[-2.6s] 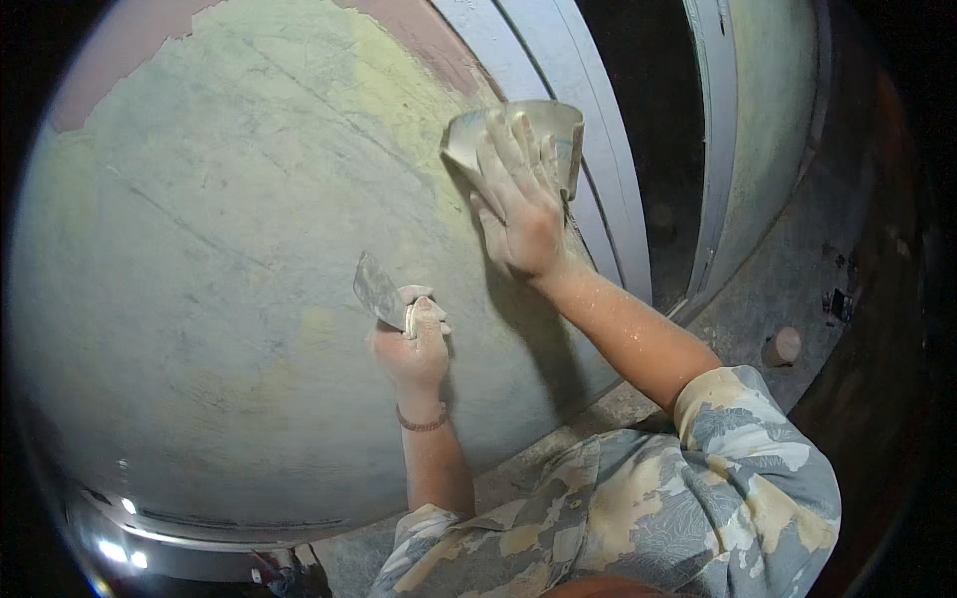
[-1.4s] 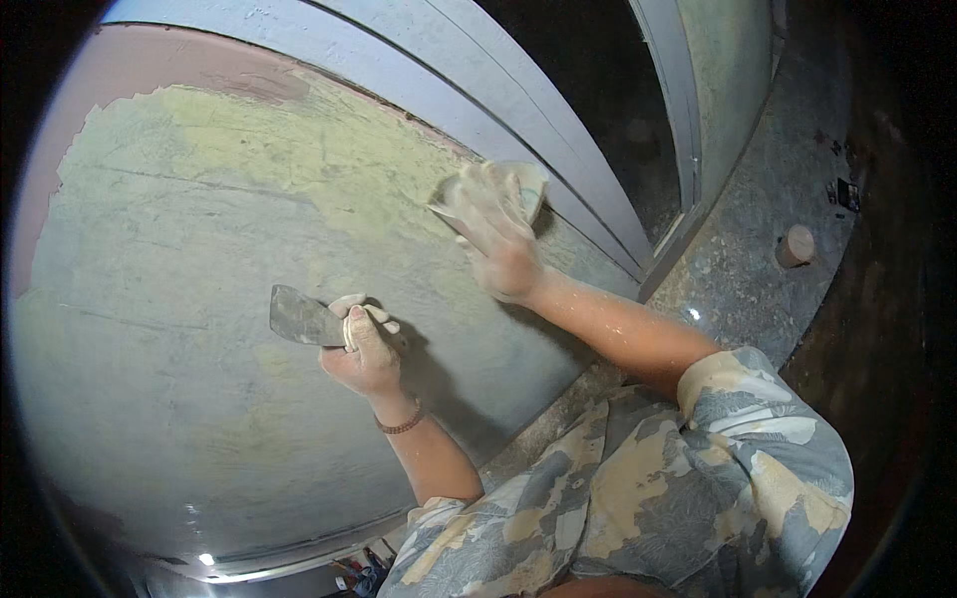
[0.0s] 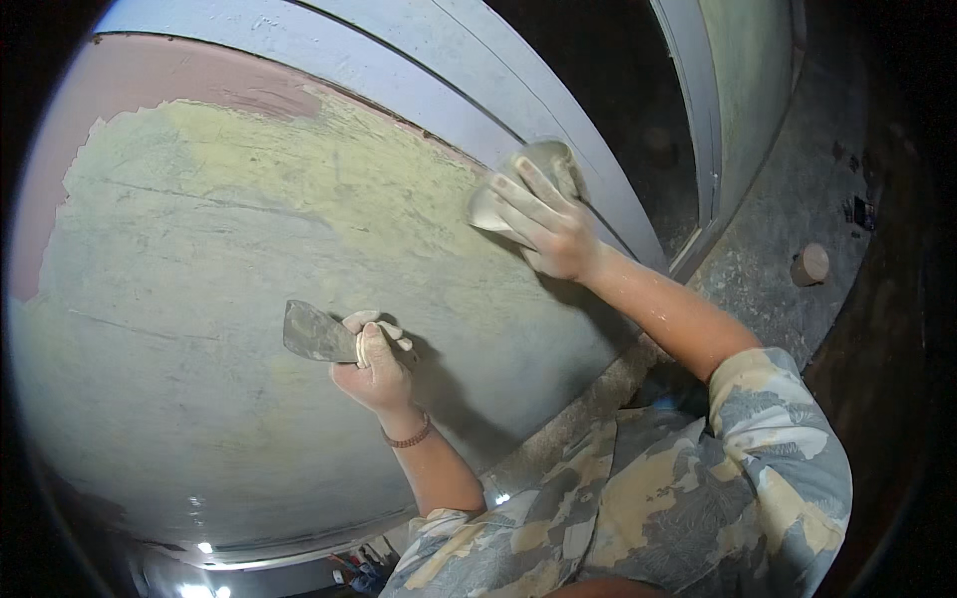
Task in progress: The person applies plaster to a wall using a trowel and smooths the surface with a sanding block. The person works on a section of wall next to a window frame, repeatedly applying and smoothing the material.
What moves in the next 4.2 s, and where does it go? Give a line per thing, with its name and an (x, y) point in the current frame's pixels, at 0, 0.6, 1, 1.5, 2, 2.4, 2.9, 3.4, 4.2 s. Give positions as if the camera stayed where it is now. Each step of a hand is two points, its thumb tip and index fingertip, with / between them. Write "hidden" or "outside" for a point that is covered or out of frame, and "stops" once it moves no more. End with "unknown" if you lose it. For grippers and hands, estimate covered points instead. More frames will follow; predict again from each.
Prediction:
metal putty knife: (327, 336) (320, 338) (317, 346) (328, 337) (345, 328) (369, 314) (378, 298) (376, 283) (360, 276)
folded reddish-brown sandpaper: (523, 187) (509, 186) (534, 230) (488, 200) (428, 156) (431, 174) (371, 105) (396, 55) (455, 125)
left hand: (367, 321)/(373, 312) (362, 318)/(371, 308) (360, 325)/(366, 314) (369, 320)/(374, 307) (377, 318)/(380, 307) (393, 316)/(395, 307) (397, 307)/(400, 298) (400, 298)/(405, 287) (396, 298)/(409, 288)
right hand: (501, 226)/(483, 203) (492, 231)/(467, 209) (506, 266)/(486, 243) (478, 250)/(454, 224) (439, 236)/(419, 204) (441, 239)/(415, 212) (430, 177)/(366, 158) (429, 127)/(385, 103) (485, 175)/(430, 154)

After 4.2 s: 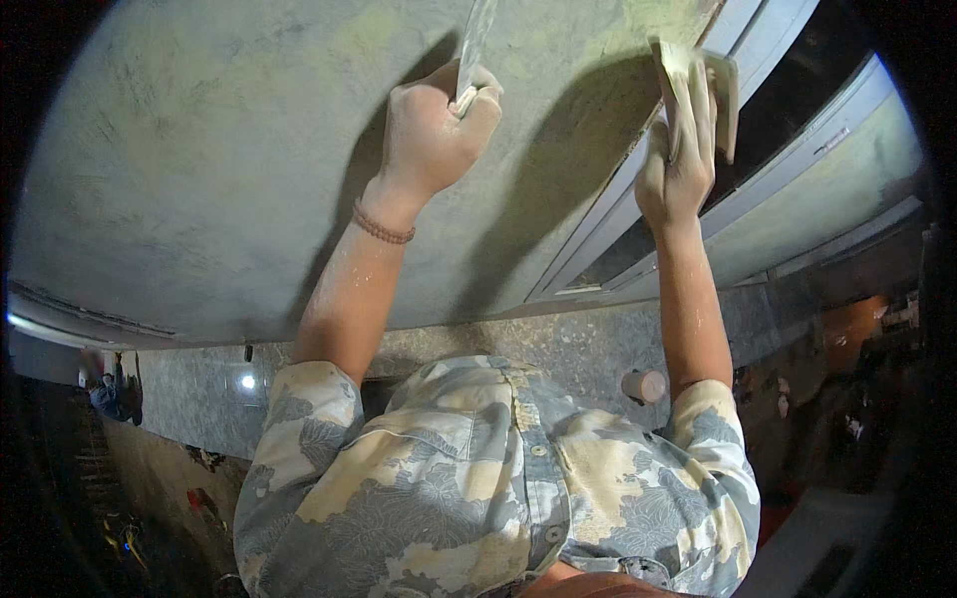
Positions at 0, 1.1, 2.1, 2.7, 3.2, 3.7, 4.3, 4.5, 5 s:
metal putty knife: (474, 48) (426, 73) (444, 72) (439, 78) (443, 73) (511, 216) (511, 224) (457, 165) (417, 88)
folded reddish-brown sandpaper: (700, 87) (571, 98) (528, 249) (656, 84) (537, 317) (562, 263) (588, 248) (628, 185) (588, 233)
left hand: (482, 97)/(491, 103) (458, 108)/(471, 111) (463, 107)/(475, 111) (461, 116)/(473, 118) (463, 111)/(473, 110) (534, 258)/(521, 254) (538, 242)/(530, 247) (495, 172)/(484, 172) (459, 107)/(461, 115)
right hand: (654, 118)/(670, 73) (536, 146)/(524, 120) (536, 274)/(524, 262) (608, 117)/(614, 83) (540, 321)/(537, 313) (604, 271)/(574, 246) (574, 265)/(595, 224) (576, 197)/(611, 161) (547, 205)/(599, 201)

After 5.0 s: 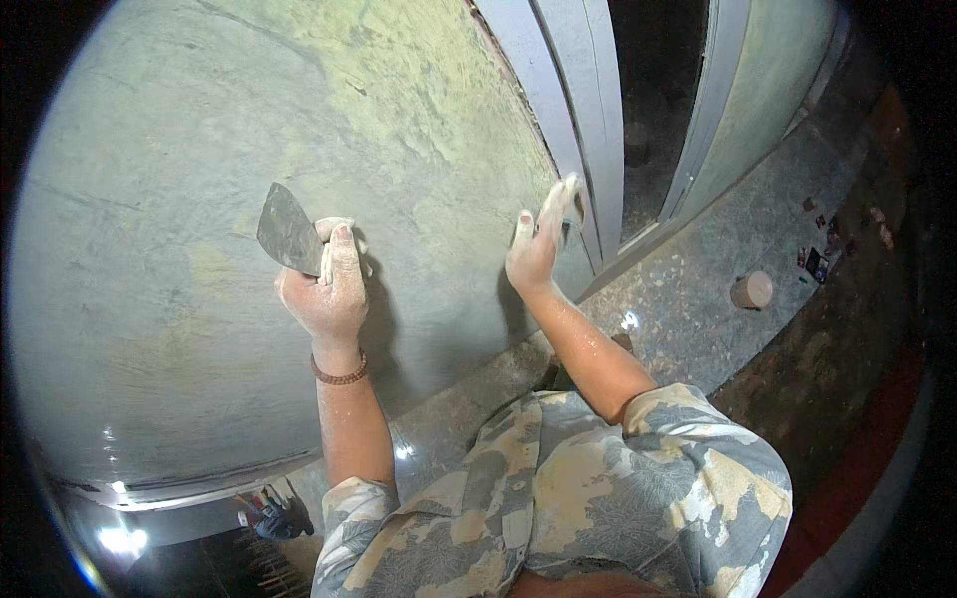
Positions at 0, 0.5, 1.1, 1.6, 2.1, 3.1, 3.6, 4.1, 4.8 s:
metal putty knife: (296, 239) (292, 256) (281, 267) (283, 263) (276, 274) (340, 251) (339, 241) (388, 283) (536, 258)
folded reddish-brown sandpaper: (570, 211) (557, 204) (559, 250) (548, 248) (549, 241) (459, 58) (421, 45) (525, 179) (596, 300)
left hand: (335, 225)/(349, 223) (332, 238)/(340, 234) (330, 244)/(335, 239) (328, 246)/(337, 240) (322, 250)/(327, 245) (363, 251)/(367, 244) (364, 247)/(368, 240) (412, 289)/(434, 290) (543, 249)/(560, 226)
right hand: (514, 209)/(561, 173) (504, 231)/(540, 191) (528, 246)/(563, 234) (502, 256)/(538, 231) (510, 254)/(549, 231) (425, 146)/(412, 76) (434, 143)/(383, 86) (635, 312)/(640, 306) (581, 327)/(567, 303)

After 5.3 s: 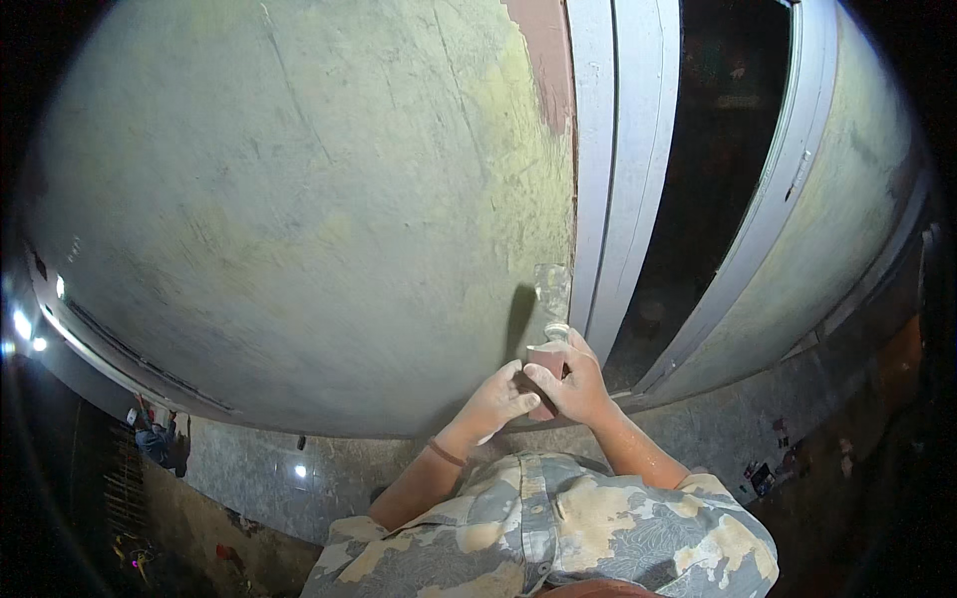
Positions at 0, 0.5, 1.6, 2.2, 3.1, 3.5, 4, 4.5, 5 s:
metal putty knife: (553, 302) (585, 228) (575, 199) (574, 192) (578, 204) (567, 183) (567, 199) (566, 188) (562, 181)
folded reddish-brown sandpaper: (544, 371) (443, 225) (407, 95) stops
left hand: (535, 392)/(542, 371) (442, 249)/(415, 184) (465, 124)/(438, 55) (438, 118)/(437, 57) (438, 121)/(435, 62) (439, 119)/(440, 61) (433, 125)/(434, 66) stops
right hand: (529, 370)/(533, 351) (591, 312)/(603, 249) (601, 271)/(599, 228) (602, 269)/(600, 221) (606, 278)/(603, 230) (604, 276)/(600, 227) (600, 275)/(593, 223) (600, 288)/(600, 234) (595, 282)/(592, 226)

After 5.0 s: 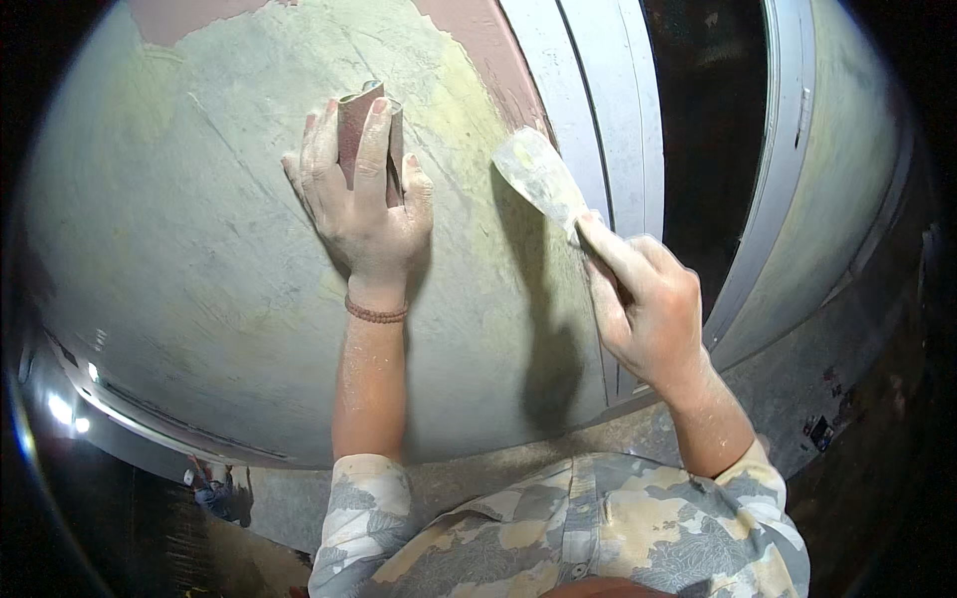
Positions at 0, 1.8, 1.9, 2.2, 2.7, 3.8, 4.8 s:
right hand: (602, 278)/(585, 222) (606, 275)/(592, 217) (605, 276)/(592, 217) (605, 272)/(592, 216) (602, 270)/(585, 214) (579, 242)/(595, 216) (586, 229)/(601, 201)

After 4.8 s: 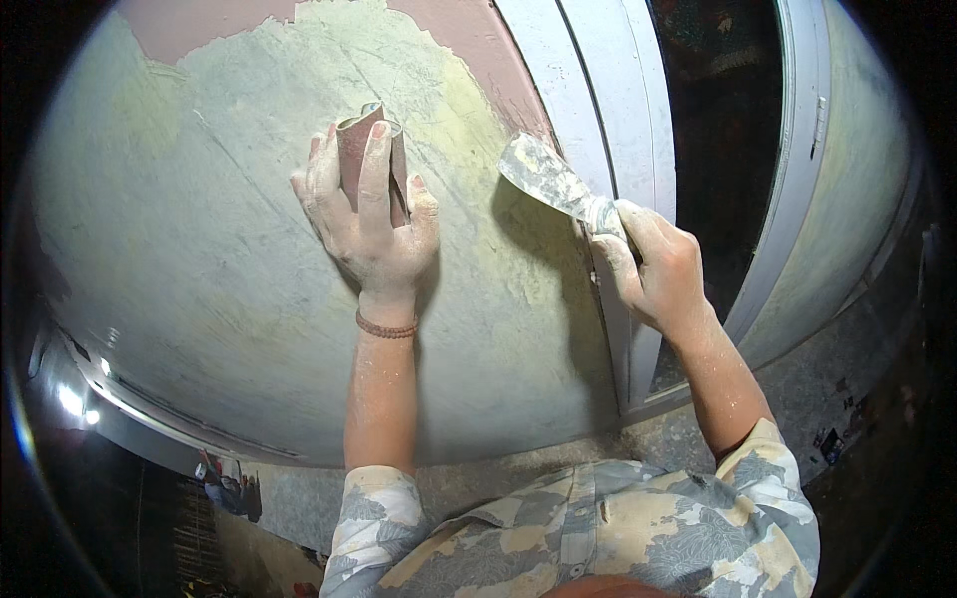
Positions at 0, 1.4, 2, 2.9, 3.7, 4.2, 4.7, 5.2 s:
metal putty knife: (556, 181) (559, 197) (569, 146) (559, 140) (561, 178) (555, 131) (561, 165) (543, 98)
right hand: (596, 246)/(611, 217) (606, 238)/(616, 212) (620, 223)/(630, 194) (613, 215)/(624, 195) (612, 222)/(620, 193) (619, 198)/(625, 174) (616, 195)/(623, 174) (615, 182)/(623, 156)

